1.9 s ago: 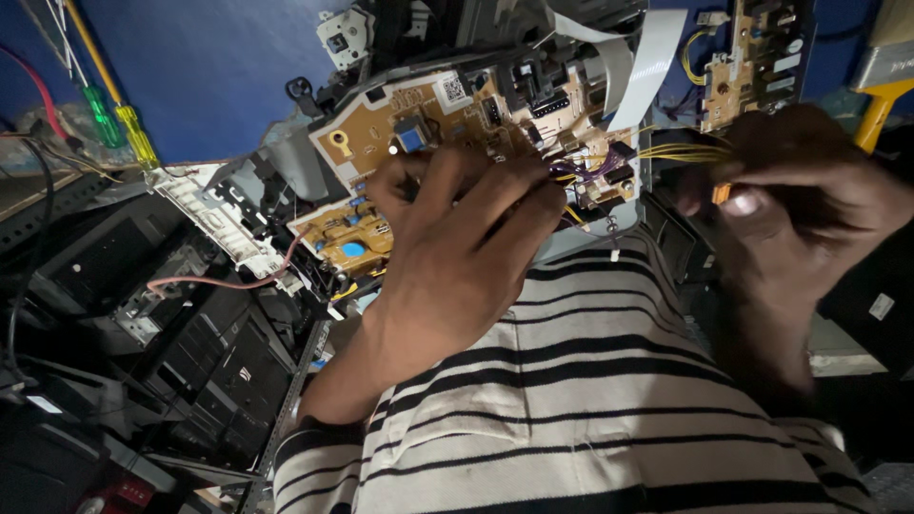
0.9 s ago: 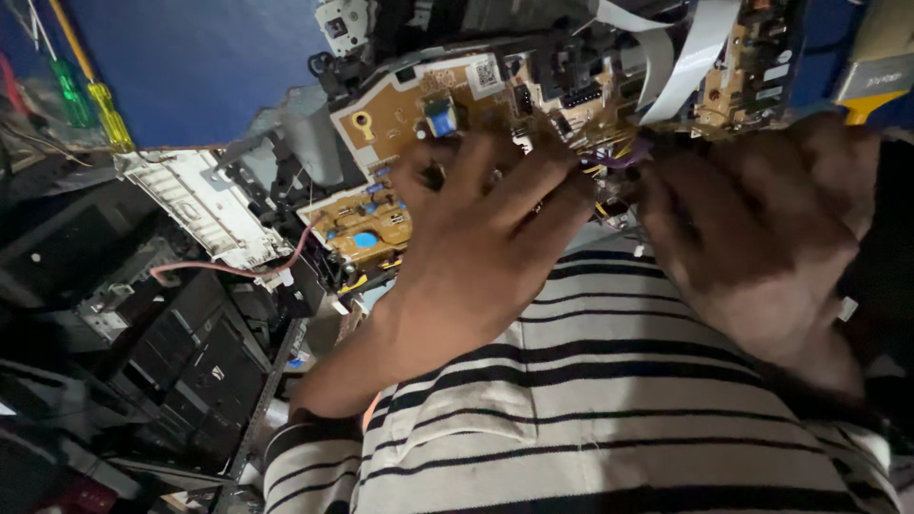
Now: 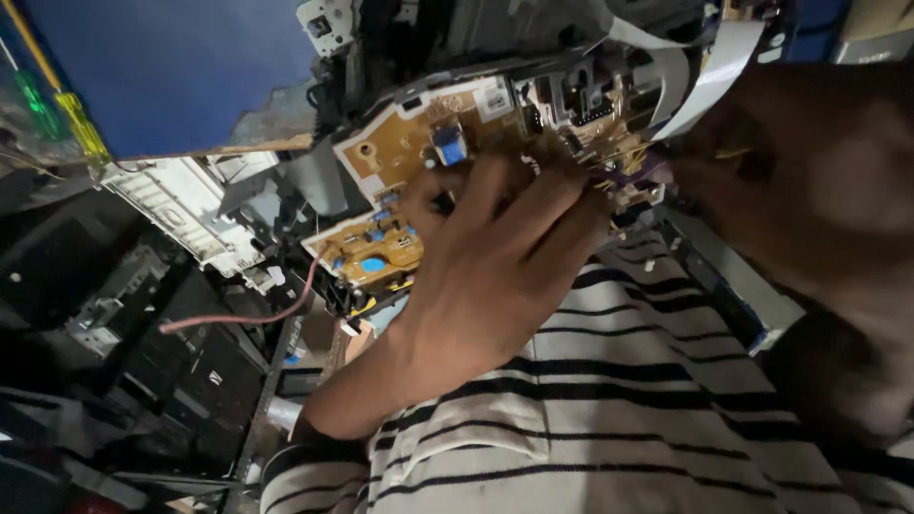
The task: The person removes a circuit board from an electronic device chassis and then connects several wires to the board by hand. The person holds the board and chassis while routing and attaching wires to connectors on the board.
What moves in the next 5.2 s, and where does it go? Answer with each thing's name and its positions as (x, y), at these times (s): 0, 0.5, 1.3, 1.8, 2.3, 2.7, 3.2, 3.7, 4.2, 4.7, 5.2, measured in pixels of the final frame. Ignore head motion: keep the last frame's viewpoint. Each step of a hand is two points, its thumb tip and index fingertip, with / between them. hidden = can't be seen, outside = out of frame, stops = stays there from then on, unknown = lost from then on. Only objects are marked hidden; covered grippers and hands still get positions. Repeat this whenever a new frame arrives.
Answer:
printer chassis with brown circuit board: (474, 131) (477, 141) (458, 127) (445, 122) (442, 117) (447, 116) (456, 112) (461, 109) (464, 106) (474, 105) (484, 104)
purple wire bundle with connector: (650, 171) (644, 177) (636, 172) (627, 163) (623, 161) (623, 161) (621, 154) (625, 153) (631, 155) (636, 150) (649, 148)
left hand: (585, 239)/(599, 201) (580, 253)/(597, 207) (557, 230)/(579, 198) (566, 220)/(570, 202) (559, 220)/(568, 198) (561, 218)/(575, 197) (556, 225)/(576, 194) (563, 217)/(584, 191) (548, 218)/(577, 195) (550, 223)/(583, 188) (573, 226)/(608, 174)
right hand: (659, 163)/(697, 147) (663, 175)/(676, 156) (650, 230)/(667, 204) (664, 193)/(679, 170) (641, 199)/(655, 176) (649, 221)/(654, 208) (637, 199)/(646, 184) (661, 201)/(669, 186) (647, 215)/(660, 195) (645, 199)/(647, 199) (638, 205)/(650, 199)

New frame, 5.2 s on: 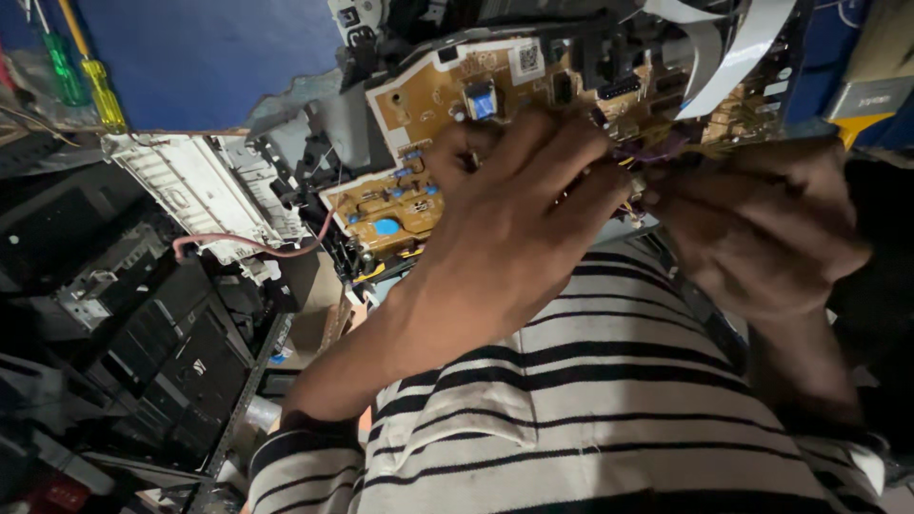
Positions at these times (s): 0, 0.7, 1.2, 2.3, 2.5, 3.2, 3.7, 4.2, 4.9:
purple wire bundle with connector: (664, 148) (671, 148) (666, 155) (664, 160) (667, 158) (669, 161) stops
left hand: (585, 218)/(624, 167) (593, 224)/(632, 164) (588, 222)/(623, 176) (586, 229)/(624, 175) (585, 227)/(624, 175) (597, 230)/(625, 180) (586, 237)/(620, 179) (595, 237)/(624, 180) (596, 235)/(625, 184)
right hand: (649, 208)/(662, 202) (657, 198)/(706, 181) (654, 222)/(669, 233) (655, 212)/(698, 220) (661, 213)/(700, 224) (670, 219)/(713, 232) (658, 238)/(684, 257) (668, 217)/(731, 212) (659, 234)/(686, 261)

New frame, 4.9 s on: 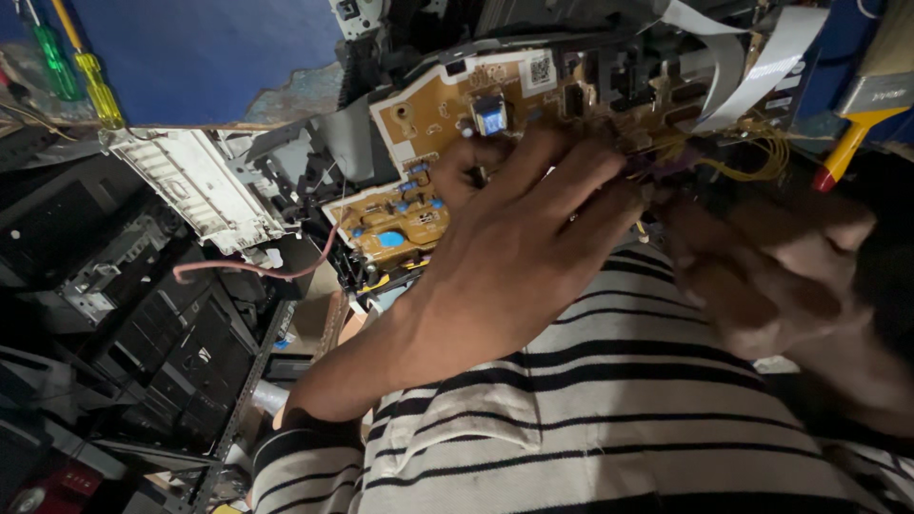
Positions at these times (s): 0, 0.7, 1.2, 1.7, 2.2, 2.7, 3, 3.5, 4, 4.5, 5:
printer chassis with brown circuit board: (518, 104) (516, 105) (512, 85) (446, 105) (420, 141) (421, 142) (422, 142) (420, 142) (421, 142) (422, 140) (426, 133)
purple wire bundle with connector: (678, 163) (679, 163) (679, 140) (695, 110) (707, 88) (716, 71) (718, 72) (715, 80) (704, 99) hidden hidden
left hand: (606, 237)/(636, 185) (611, 234)/(629, 194) (587, 213)/(626, 175) (585, 193)/(641, 150) (603, 165)/(643, 144) (597, 169)/(640, 153) (599, 160)/(639, 153) (594, 162)/(638, 153) (597, 168)/(640, 150) (605, 162)/(658, 126) (595, 162)/(655, 114)
right hand: (668, 232)/(695, 260) (688, 226)/(735, 203) (684, 193)/(716, 203) (671, 195)/(668, 167) (672, 174)/(667, 132) (736, 147)/(731, 118) (736, 196)/(710, 195) (737, 192)/(711, 175) (708, 195)/(702, 159) (688, 154)/(668, 138) (687, 142)/(686, 133)

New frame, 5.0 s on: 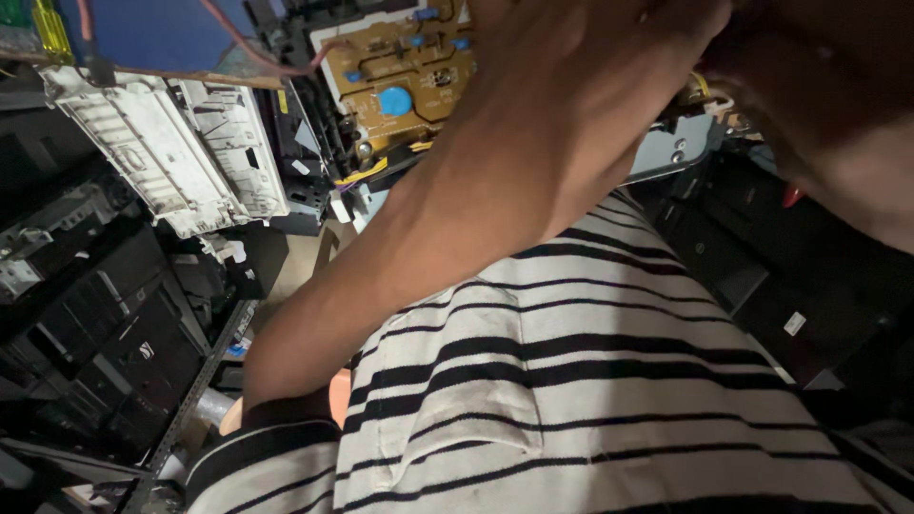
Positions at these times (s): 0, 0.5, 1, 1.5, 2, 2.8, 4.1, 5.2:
printer chassis with brown circuit board: (428, 36) (430, 36) (434, 36) (437, 40) (424, 44) outside outside outside
yellow wire bundle with connector: (821, 19) (821, 19) (821, 19) (821, 19) (821, 19) (821, 19) (821, 19) (730, 56)
left hand: (619, 86)/(704, 4) (623, 86)/(709, 10) (641, 83)/outside (676, 86)/(729, 36) (613, 101)/(700, 18) (640, 135)/(671, 78) (638, 130)/(676, 81) (620, 125)/(637, 111)
right hand: (714, 81)/(714, 69) (730, 108)/(701, 83) (726, 98)/(712, 82) (709, 111)/(710, 84) (698, 147)/(708, 109) (658, 136)/(686, 112) (698, 149)/(697, 160) (740, 129)/(748, 111)

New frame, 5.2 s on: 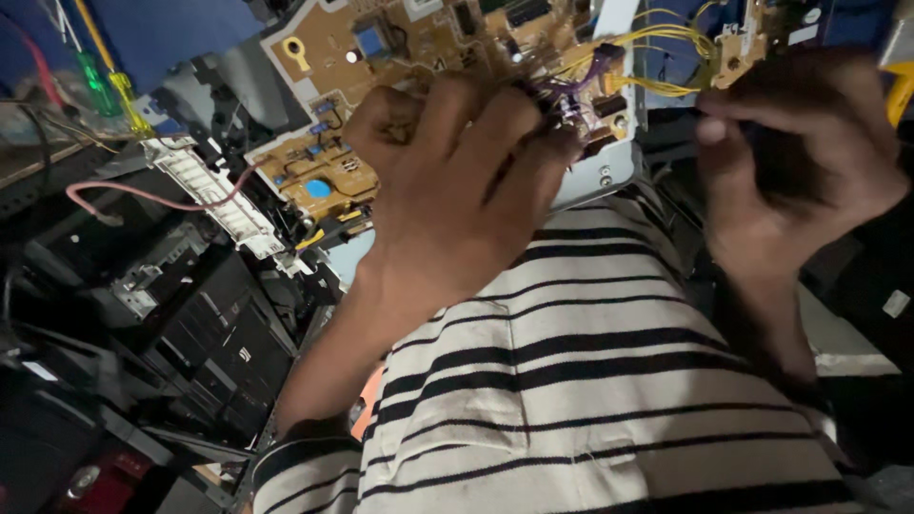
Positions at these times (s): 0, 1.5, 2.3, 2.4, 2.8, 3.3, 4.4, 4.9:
printer chassis with brown circuit board: (414, 50) (409, 44) (412, 49) (415, 51) (402, 54) (339, 103) (362, 114) hidden
left hand: (550, 153)/(556, 143) (540, 147)/(564, 124) (525, 157)/(548, 122) (523, 153)/(549, 121) (525, 161)/(538, 144) (533, 141)/(548, 109) (594, 90)/(631, 44) unknown
right hand: (715, 123)/(718, 105) (622, 124)/(597, 97) (731, 97)/(766, 32) (744, 102)/(781, 37) (718, 122)/(737, 87) (690, 150)/(674, 125) (678, 51)/(690, 15) (729, 79)/(717, 50)

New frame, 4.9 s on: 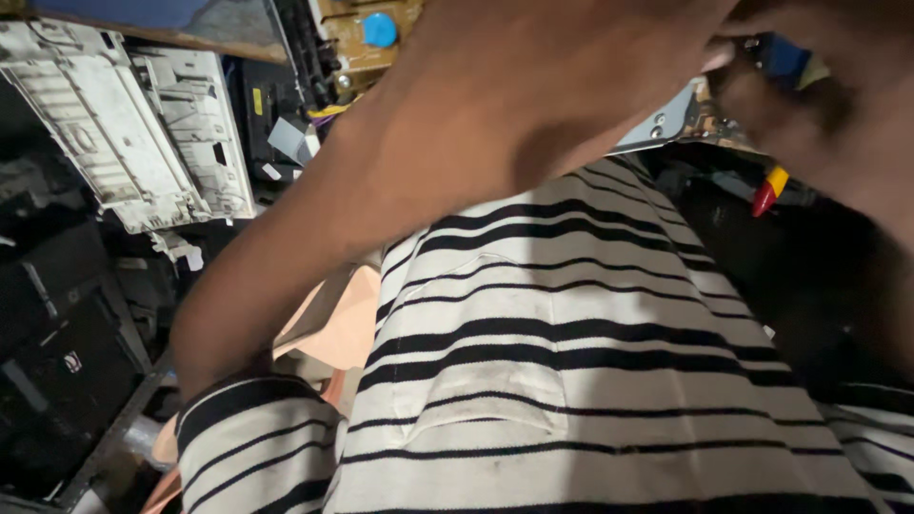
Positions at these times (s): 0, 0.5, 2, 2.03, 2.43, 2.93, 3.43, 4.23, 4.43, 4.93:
printer chassis with brown circuit board: hidden hidden outside outside outside outside outside outside outside (538, 29)
right hand: (728, 77)/(727, 45) (749, 59)/(715, 48) (648, 92)/(648, 62) (645, 95)/(645, 65) (669, 123)/(665, 67) (616, 156)/(623, 84) (560, 196)/(567, 108) (571, 186)/(579, 100) (571, 179)/(585, 96) (640, 169)/(656, 131)

